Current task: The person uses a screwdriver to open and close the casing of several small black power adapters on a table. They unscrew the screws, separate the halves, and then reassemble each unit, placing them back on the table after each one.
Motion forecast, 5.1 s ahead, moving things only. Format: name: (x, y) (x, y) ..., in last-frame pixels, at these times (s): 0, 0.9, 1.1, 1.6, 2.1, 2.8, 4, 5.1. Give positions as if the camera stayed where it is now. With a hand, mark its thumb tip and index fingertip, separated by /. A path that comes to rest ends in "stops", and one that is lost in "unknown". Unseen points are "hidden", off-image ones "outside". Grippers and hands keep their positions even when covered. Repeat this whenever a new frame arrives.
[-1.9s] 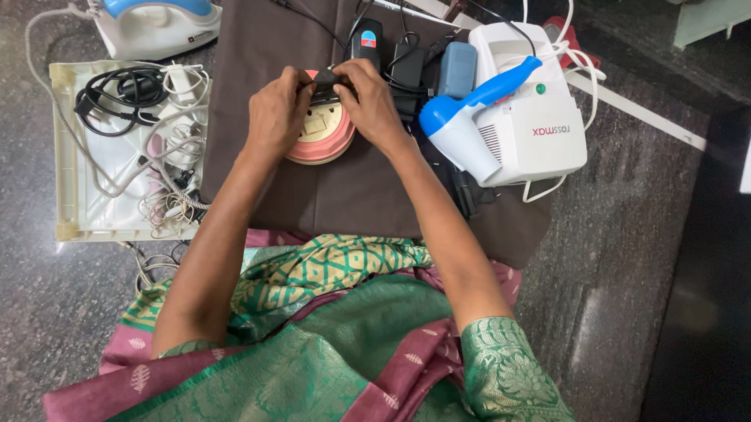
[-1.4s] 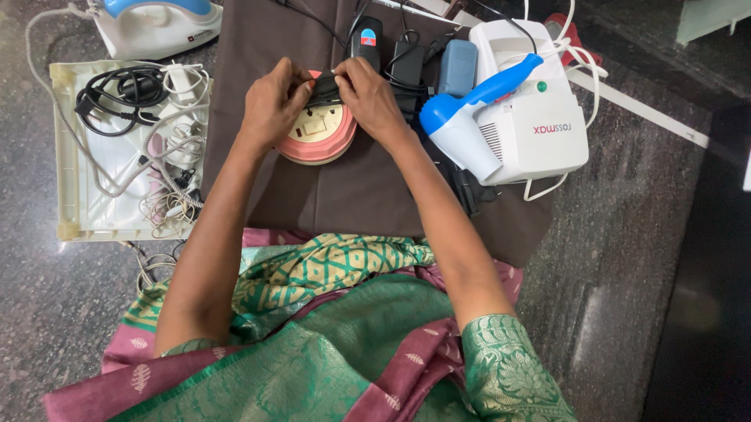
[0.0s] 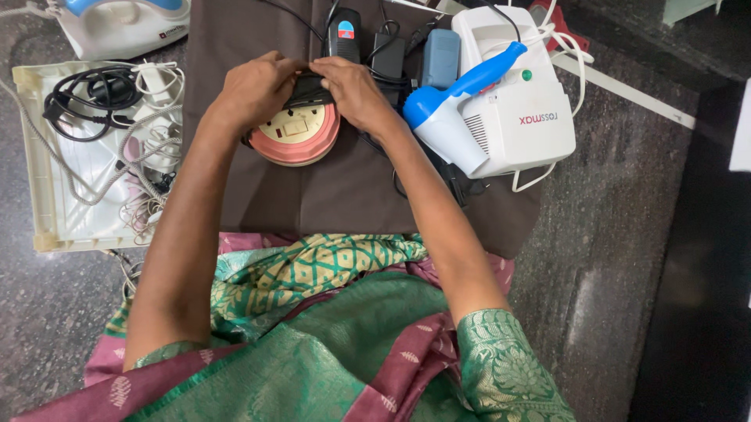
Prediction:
pink round extension cord reel: (293, 117) (290, 121) (290, 120) (284, 122) (225, 127) (225, 127) (258, 124) (216, 71)
green and yellow screwdriver: hidden hidden hidden hidden (388, 185) (388, 185) (392, 165) (402, 170)
left hand: (291, 76)/(303, 64) (287, 78)/(297, 70) (289, 76)/(297, 68) (289, 80)/(299, 72) (217, 92)/(214, 61) (162, 130)/(137, 89) (242, 130)/(202, 91) (182, 63)/(182, 73)
right hand: (327, 83)/(314, 64) (325, 78)/(318, 65) (327, 80)/(325, 61) (325, 83)/(320, 61) (340, 101)/(336, 78) (454, 125)/(460, 108) (395, 185)/(402, 156) (399, 186)/(408, 164)

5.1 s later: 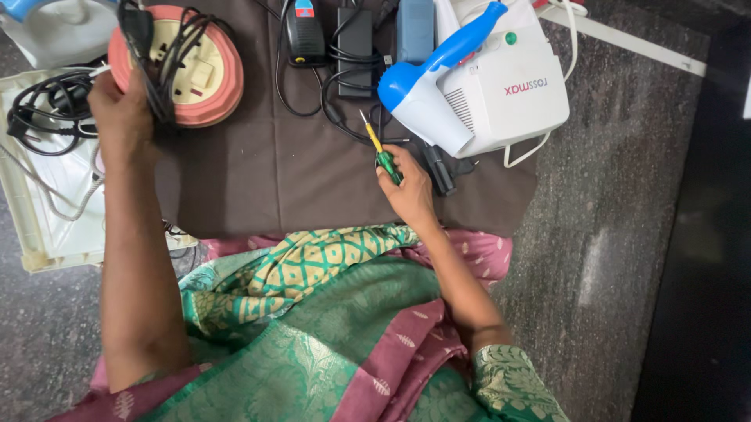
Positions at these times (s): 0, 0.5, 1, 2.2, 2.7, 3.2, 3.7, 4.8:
pink round extension cord reel: (176, 67) (192, 67) (191, 69) (196, 66) (195, 68) (200, 71) stops
green and yellow screwdriver: (383, 154) (379, 153) (377, 153) (281, 75) (247, 21) (251, 6) (233, 8) (232, 11)
left hand: (137, 62)/(140, 72) (138, 46)/(129, 19) (167, 37)/(166, 22) (156, 22)/(148, 5) (158, 12)/outside (171, 16)/outside (174, 19)/(172, 4) (195, 37)/(181, 19)
right hand: (380, 170)/(386, 147) (377, 170)/(383, 146) (375, 169)/(380, 146) (261, 86)/(257, 68) (230, 33)/(225, 10) (234, 20)/(223, 2) (230, 28)/(205, 7) (224, 29)/(212, 15)

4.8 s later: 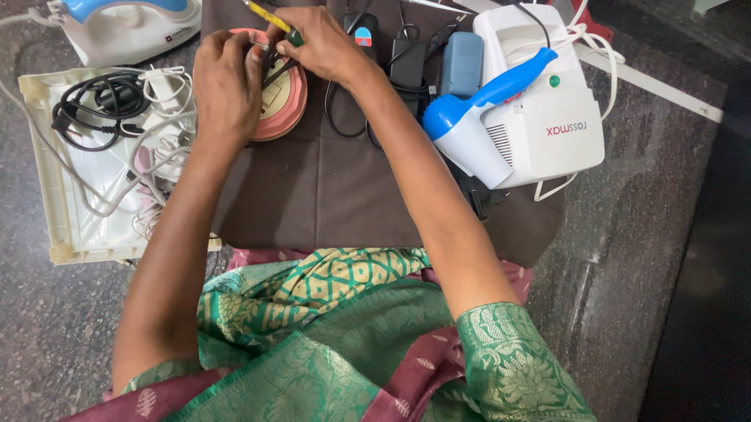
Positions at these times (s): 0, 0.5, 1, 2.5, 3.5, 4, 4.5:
green and yellow screwdriver: (286, 29) (290, 31) (299, 27) (412, 16) (404, 45) (311, 57) (287, 43)
left hand: (253, 53)/(243, 35) (247, 49)/(241, 31) (245, 44)/(250, 30) (267, 74)/(232, 25) (259, 108)/(227, 55) (239, 60)/(229, 53) (264, 87)/(247, 33)
right hand: (279, 47)/(271, 33) (277, 46)/(269, 30) (281, 40)/(270, 28) (386, 23)/(392, 6) (375, 52)/(380, 32) (293, 73)/(293, 46) (281, 59)/(283, 43)

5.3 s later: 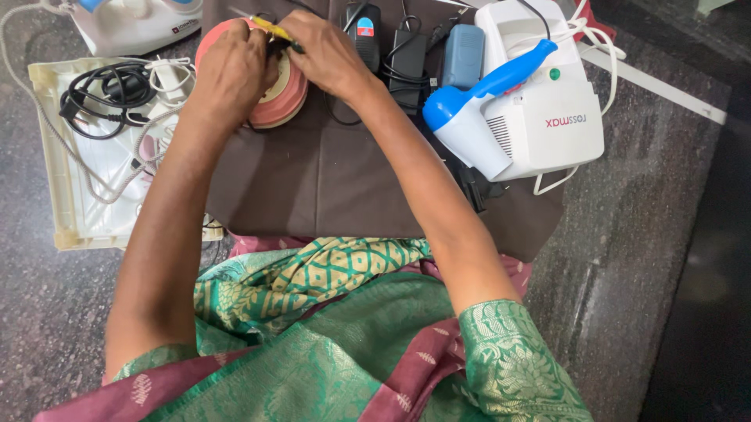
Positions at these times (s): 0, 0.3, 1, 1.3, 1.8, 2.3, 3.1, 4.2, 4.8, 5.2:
green and yellow screwdriver: (287, 36) (302, 23) (317, 49) (375, 32) (403, 99) (379, 163) (396, 178) stops
black power adapter with blue and red sticker: (364, 36) (364, 36) (364, 36) (364, 36) (353, 37) (359, 54) (406, 90) (409, 74) (411, 122) (381, 34)
left hand: (277, 58)/(259, 44) (265, 53)/(258, 44) (264, 54)/(235, 14) (279, 59)/outside (366, 59)/(352, 12) (364, 78)/(335, 13) (341, 77)/(384, 46) (402, 75)/(384, 4) (406, 115)/(413, 59) (383, 26)/outside
right hand: (288, 49)/(279, 29) (292, 49)/(290, 18) (298, 57)/(305, 42) (355, 36)/(361, 19) (392, 106)/(402, 77) (365, 174)/(374, 147) (442, 48)/(443, 28) (428, 47)/(426, 30) (458, 3)/outside (389, 50)/(376, 41)

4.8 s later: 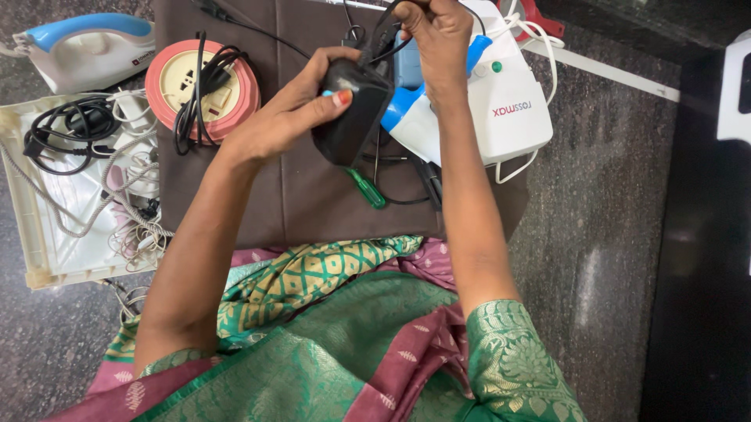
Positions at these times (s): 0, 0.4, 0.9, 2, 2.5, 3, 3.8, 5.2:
green and yellow screwdriver: (354, 176) (354, 176) (354, 176) (354, 176) (354, 176) (356, 168) (412, 40) (320, 21)
black power adapter with blue and red sticker: (351, 113) (313, 35) (278, 18) (176, 28) (304, 73) (310, 78) (326, 82) (323, 80)
left hand: (353, 110)/(359, 60) (321, 30)/outside outside outside (298, 62)/(290, 14) (320, 75)/(298, 33) (341, 110)/(320, 48) (343, 105)/(318, 51)
right hand: (399, 7)/(399, 2) (344, 57)/(331, 50) (326, 99)/(327, 85) unknown

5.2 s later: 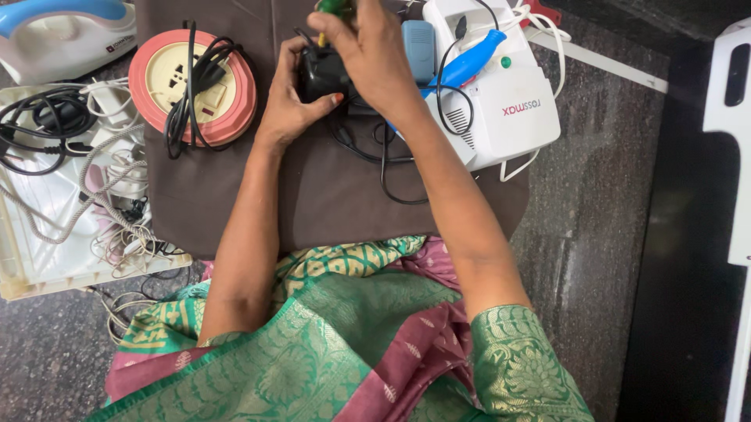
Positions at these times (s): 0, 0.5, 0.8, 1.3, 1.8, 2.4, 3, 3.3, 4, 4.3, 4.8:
green and yellow screwdriver: (329, 14) (334, 19) (339, 25) (350, 22) (359, 20) (336, 169) (344, 167) stops
black power adapter with blue and red sticker: (323, 74) (322, 74) (323, 73) (323, 74) (315, 69) (312, 77) (294, 74) (274, 20) (346, 57) (341, 64) (342, 30)
left hand: (342, 99)/(317, 43) (348, 93)/(310, 46) (349, 92)/(311, 46) (348, 93)/(311, 43) (343, 88)/(305, 32) (343, 92)/(301, 23) (313, 69)/(298, 0) outside (337, 25)/outside (345, 37)/outside outside
right hand: (315, 19)/(329, 5) (313, 22)/(337, 21) (319, 35)/(335, 19) (334, 23)/(337, 8) (340, 12)/(357, 2) (336, 179)/(349, 157) (352, 27)/(347, 25) (334, 93)/(323, 82) (378, 5)/outside (380, 0)/outside (348, 64)/(345, 50)

